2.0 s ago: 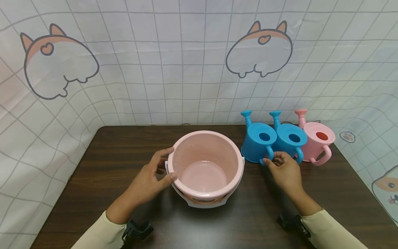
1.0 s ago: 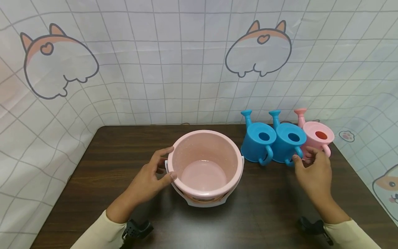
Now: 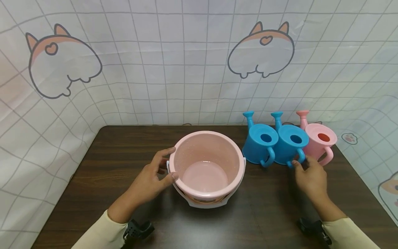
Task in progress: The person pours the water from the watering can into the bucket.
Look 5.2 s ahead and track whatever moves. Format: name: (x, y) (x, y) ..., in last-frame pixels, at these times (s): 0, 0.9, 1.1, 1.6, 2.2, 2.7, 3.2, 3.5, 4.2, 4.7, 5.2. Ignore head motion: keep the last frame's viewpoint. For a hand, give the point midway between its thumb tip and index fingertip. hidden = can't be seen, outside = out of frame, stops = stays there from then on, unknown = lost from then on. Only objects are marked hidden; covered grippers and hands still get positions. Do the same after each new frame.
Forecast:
blue watering can: (290, 144) (295, 134) (298, 130) (307, 121) (299, 121) (287, 128) (277, 137) (273, 140) (266, 146) (262, 147) (260, 147)
right hand: (291, 159) (302, 147) (307, 143) (318, 135) (319, 133) (311, 136) (304, 142) (301, 142) (295, 142) (293, 141) (287, 139)

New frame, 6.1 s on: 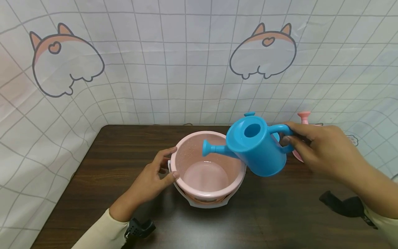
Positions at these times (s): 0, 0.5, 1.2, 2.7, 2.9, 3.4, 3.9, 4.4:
right hand: (281, 134) (275, 132) (276, 129) (275, 129) stops

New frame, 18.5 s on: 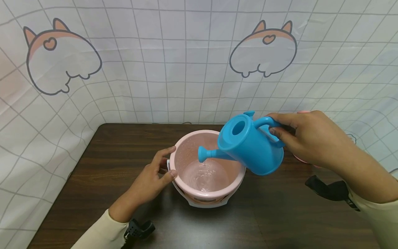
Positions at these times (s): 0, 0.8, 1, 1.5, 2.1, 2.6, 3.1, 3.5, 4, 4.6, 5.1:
blue watering can: (251, 145) (250, 145) (250, 145) (250, 145) (248, 145) (247, 145) (246, 145) (245, 145) (244, 145) (241, 144) (241, 141)
right hand: (267, 125) (264, 125) (264, 125) (263, 124) (261, 124) (259, 123) (256, 124) (254, 123) (250, 124) (243, 123) (237, 120)

